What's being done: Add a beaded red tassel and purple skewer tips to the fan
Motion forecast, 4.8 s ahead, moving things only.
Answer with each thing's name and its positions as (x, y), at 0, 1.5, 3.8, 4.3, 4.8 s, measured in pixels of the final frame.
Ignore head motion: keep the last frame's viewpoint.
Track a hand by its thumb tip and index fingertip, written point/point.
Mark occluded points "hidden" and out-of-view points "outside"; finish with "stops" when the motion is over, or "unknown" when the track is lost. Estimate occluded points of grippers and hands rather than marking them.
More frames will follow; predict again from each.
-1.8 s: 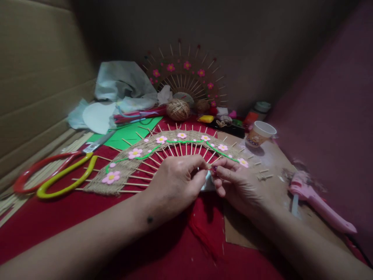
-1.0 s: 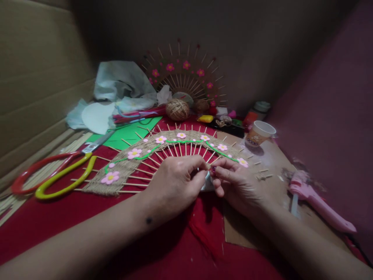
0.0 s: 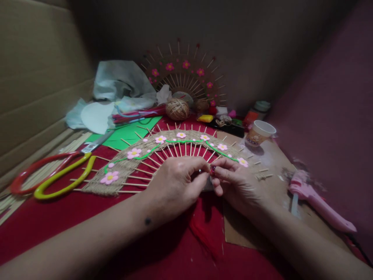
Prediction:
purple bead: (213, 168) (212, 169) (231, 171) (228, 174) (228, 171)
right hand: (213, 169)/(215, 167) (214, 169)/(214, 167) (233, 170)/(232, 169) (230, 173)/(228, 171) (229, 170)/(227, 169)

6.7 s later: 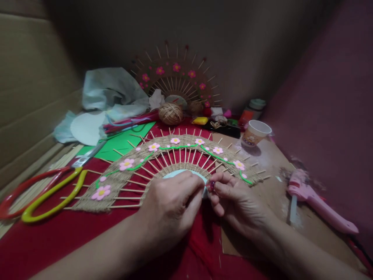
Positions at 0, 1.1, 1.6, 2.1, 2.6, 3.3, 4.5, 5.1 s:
left hand: (202, 191)/(203, 197) (203, 193)/(203, 199) (204, 195)/(205, 202) (204, 195)/(206, 200) (206, 194)/(207, 196) (206, 194)/(209, 193) stops
right hand: (213, 185)/(213, 183) (212, 186)/(212, 183) (212, 186)/(212, 185) (213, 184)/(212, 187) (214, 184)/(213, 189) (213, 184)/(213, 189) (213, 184)/(212, 193) (214, 182)/(215, 194)

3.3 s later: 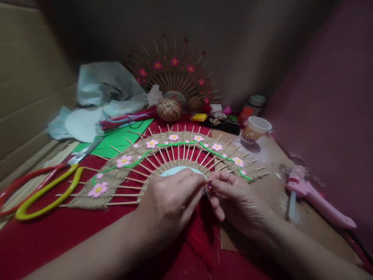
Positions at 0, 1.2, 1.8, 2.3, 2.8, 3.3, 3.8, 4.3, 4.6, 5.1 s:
left hand: (204, 190)/(207, 189) (205, 192)/(207, 191) (206, 189)/(209, 190) (205, 191)/(213, 177) (206, 191)/(210, 186) (206, 192)/(210, 194) (207, 196)/(210, 199) (206, 194)/(207, 198) (206, 195)/(209, 193) (205, 194)/(209, 194)

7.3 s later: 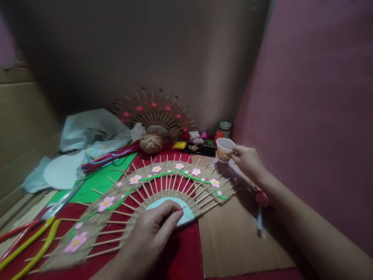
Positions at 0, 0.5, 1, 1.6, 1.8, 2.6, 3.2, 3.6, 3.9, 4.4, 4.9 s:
red thread tassel: hidden (185, 276) (188, 268) (189, 260) (190, 263) (191, 262) (189, 265) (183, 275) (182, 278) (181, 279) (187, 277)
purple bead: hidden (167, 265) (171, 259) hidden hidden hidden hidden hidden hidden hidden hidden
paper cup of purple beads: (225, 149) (213, 231) (220, 234) (221, 243) (223, 247) (225, 242) (217, 239) stops
dark metallic bead: hidden hidden (214, 233) (214, 237) (214, 240) (214, 237) (212, 237) (216, 234) (220, 231) (226, 227) (258, 203)
left hand: (181, 212)/(182, 223) (184, 206)/(187, 216) (183, 209)/(187, 218) (186, 211)/(187, 219) (186, 214)/(187, 221) (185, 216)/(186, 221) (188, 216)/(189, 225) (187, 219)/(190, 228) (186, 218)/(189, 225) (185, 215)/(188, 223) (189, 217)/(191, 223)
right hand: (229, 153)/(228, 158) (226, 223)/(213, 209) (233, 247)/(220, 229) (238, 253)/(232, 246) (236, 259)/(235, 250) (240, 246)/(234, 250) (226, 227)/(221, 234) (215, 236)/(216, 246) (210, 240)/(213, 242) (229, 234)/(224, 229) (265, 206)/(255, 196)

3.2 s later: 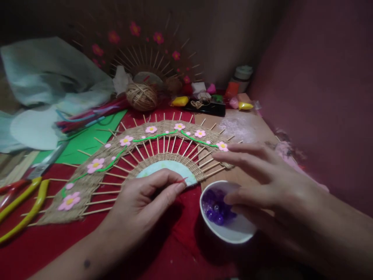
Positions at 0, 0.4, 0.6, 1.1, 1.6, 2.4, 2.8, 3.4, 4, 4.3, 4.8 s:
red thread tassel: (186, 238) (179, 249) (177, 251) (177, 251) (184, 248) (181, 247) (172, 252) (176, 252) (179, 247) (178, 249) (174, 248)
paper cup of purple beads: (228, 212) (228, 212) (228, 212) (228, 212) (228, 212) (256, 113) (250, 111) (240, 108) stops
dark metallic bead: (216, 208) (223, 208) (228, 207) (240, 206) (293, 177) hidden hidden (185, 190) hidden hidden hidden
left hand: (186, 185)/(187, 193) (185, 191)/(189, 198) (183, 190)/(187, 195) (182, 185)/(186, 192) (187, 188)/(190, 192) (181, 184)/(183, 194) (179, 180)/(180, 194) (184, 188)/(184, 202) (181, 187)/(188, 186) (178, 184)/(183, 191) (176, 181)/(180, 186)
right hand: (236, 201)/(228, 206) (219, 205)/(219, 214) (212, 206)/(215, 208) (244, 216)/(237, 210) (307, 183)/(289, 168) (269, 120)/(270, 128) unknown

